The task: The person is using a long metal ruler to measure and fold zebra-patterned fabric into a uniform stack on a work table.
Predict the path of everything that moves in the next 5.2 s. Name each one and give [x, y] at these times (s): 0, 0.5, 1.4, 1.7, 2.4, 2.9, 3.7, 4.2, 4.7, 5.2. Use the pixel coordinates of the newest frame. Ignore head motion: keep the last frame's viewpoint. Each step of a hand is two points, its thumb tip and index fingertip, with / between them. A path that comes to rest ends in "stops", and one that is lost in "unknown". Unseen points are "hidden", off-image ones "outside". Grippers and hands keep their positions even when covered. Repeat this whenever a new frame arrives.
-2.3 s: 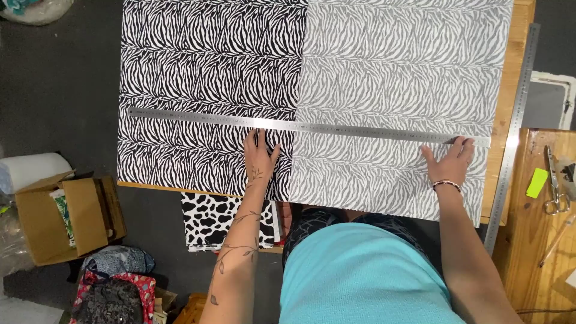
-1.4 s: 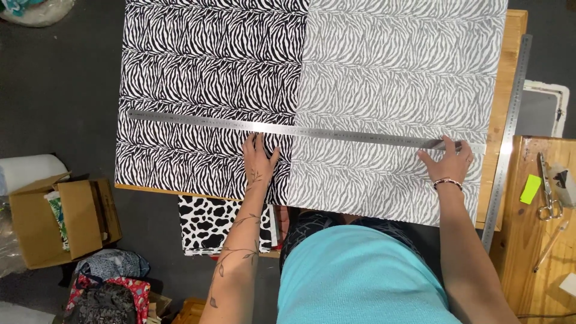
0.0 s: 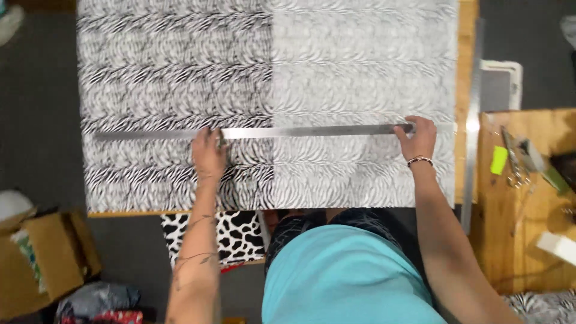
long metal ruler: [273, 132] [278, 131] [285, 130] [280, 132] [272, 133] [238, 126] [166, 85] [189, 108] stops
left hand: [224, 145]/[217, 128] [226, 139]/[224, 123] [276, 147]/[271, 124] [295, 157]/[295, 107] [286, 159]/[295, 109] [263, 137]/[251, 117] [175, 91]/[155, 80] [248, 100]/[238, 88] [357, 144]/[347, 117] [359, 150]/[355, 113]
right hand: [395, 129]/[407, 119] [443, 146]/[460, 145] [442, 147]/[457, 145] [447, 135]/[462, 133] [439, 131]/[443, 132] [399, 96]/[404, 93] [421, 126]/[425, 121] [439, 129]/[446, 125] [433, 113]/[459, 113] [447, 112]/[454, 115]

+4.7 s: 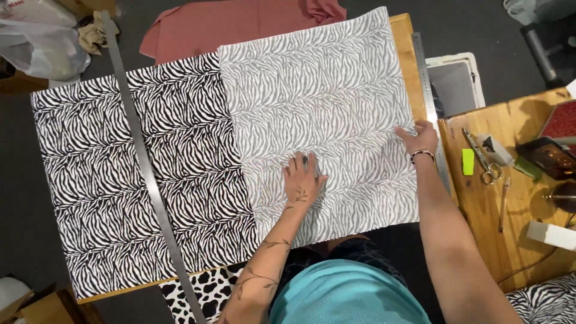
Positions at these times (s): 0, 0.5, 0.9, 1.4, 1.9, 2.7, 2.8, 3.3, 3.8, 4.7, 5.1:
long metal ruler: [148, 176] [148, 176] [148, 176] [148, 176] [148, 176] [148, 176] [148, 176] [148, 176] [148, 176] [112, 196] [64, 212]
long zebra-print fabric: [234, 148] [235, 150] [204, 162] [189, 167] [184, 165] [195, 159] [198, 161] [197, 160] [166, 167] [156, 169] [145, 177]
left hand: [326, 177]/[311, 154] [331, 180]/[318, 149] [321, 172]/[316, 151] [261, 153]/[260, 151] [211, 160]/[208, 158] [254, 168]/[240, 153] [260, 169]/[243, 153] [263, 167]/[246, 151] [261, 168]/[241, 151] [130, 192]/[116, 187] [104, 180]/[87, 186]
right hand: [393, 131]/[418, 125] [408, 125]/[415, 125] [321, 139]/[331, 141] [259, 180]/[267, 176] [305, 187]/[310, 186] [285, 175]/[283, 151] [293, 174]/[290, 152] [319, 155]/[319, 139] [323, 154]/[322, 141] [308, 165]/[306, 154] [272, 170]/[272, 157]

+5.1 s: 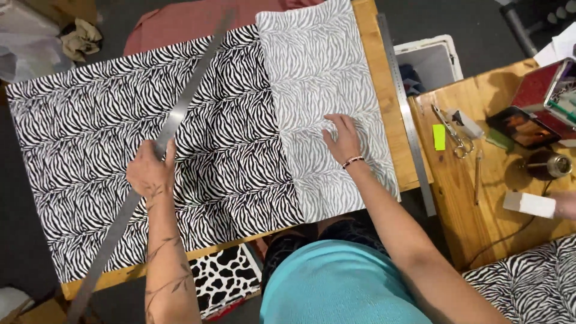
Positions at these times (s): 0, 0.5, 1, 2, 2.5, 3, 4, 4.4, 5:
long metal ruler: [155, 160] [160, 167] [218, 165] [220, 159] [222, 156] [223, 157] [221, 158] [223, 159] [218, 159]
long zebra-print fabric: [205, 142] [205, 142] [205, 142] [209, 133] [215, 132] [213, 137] [213, 135] [212, 134] [209, 135]
left hand: [172, 142]/[156, 148] [170, 158]/[178, 149] [213, 173]/[209, 158] [266, 147]/[269, 140] [267, 146]/[273, 141] [265, 149]/[275, 141] [283, 121]/[274, 118] [281, 121]/[275, 118] [290, 121]/[284, 108]
right hand: [326, 130]/[325, 117] [327, 97]/[313, 94] [350, 128]/[375, 124] [375, 119]/[379, 112] stops

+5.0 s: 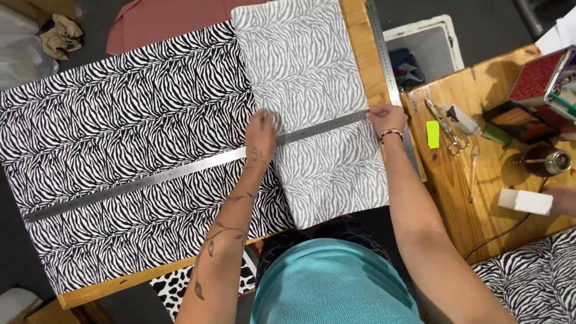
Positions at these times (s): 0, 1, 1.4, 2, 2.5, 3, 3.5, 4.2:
long metal ruler: [203, 164] [208, 161] [191, 165] [230, 164] [225, 164] [192, 173] [125, 195] [140, 190]
long zebra-print fabric: [193, 138] [201, 142] [187, 144] [205, 147] [203, 148] stops
left hand: [274, 124]/[267, 110] [276, 170]/[264, 149] [277, 170]/[266, 148] [307, 168]/[296, 144] [307, 168]/[295, 144] [285, 173]/[267, 150] [222, 192]/[200, 171] [234, 192]/[210, 171]
right hand: [368, 115]/[371, 109] [370, 113]/[376, 109] [359, 109]/[366, 109] [396, 104]/[407, 100] [353, 127]/[356, 115] [316, 155]/[352, 112] [330, 149]/[323, 126] [303, 160]/[300, 140]

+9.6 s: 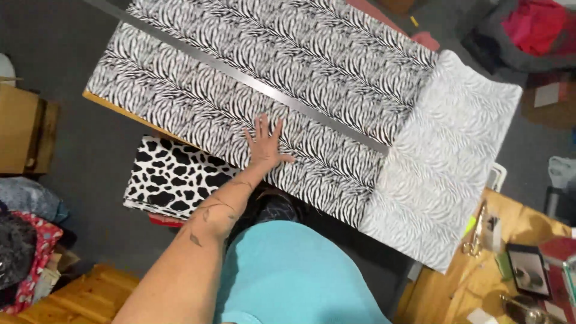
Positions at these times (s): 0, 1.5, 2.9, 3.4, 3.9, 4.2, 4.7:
left hand: [297, 159]/[280, 117] [305, 173]/[288, 126] [303, 181]/[287, 124] stops
right hand: [482, 313]/[489, 298] [396, 194]/[427, 186] [374, 207]/[398, 194] stops

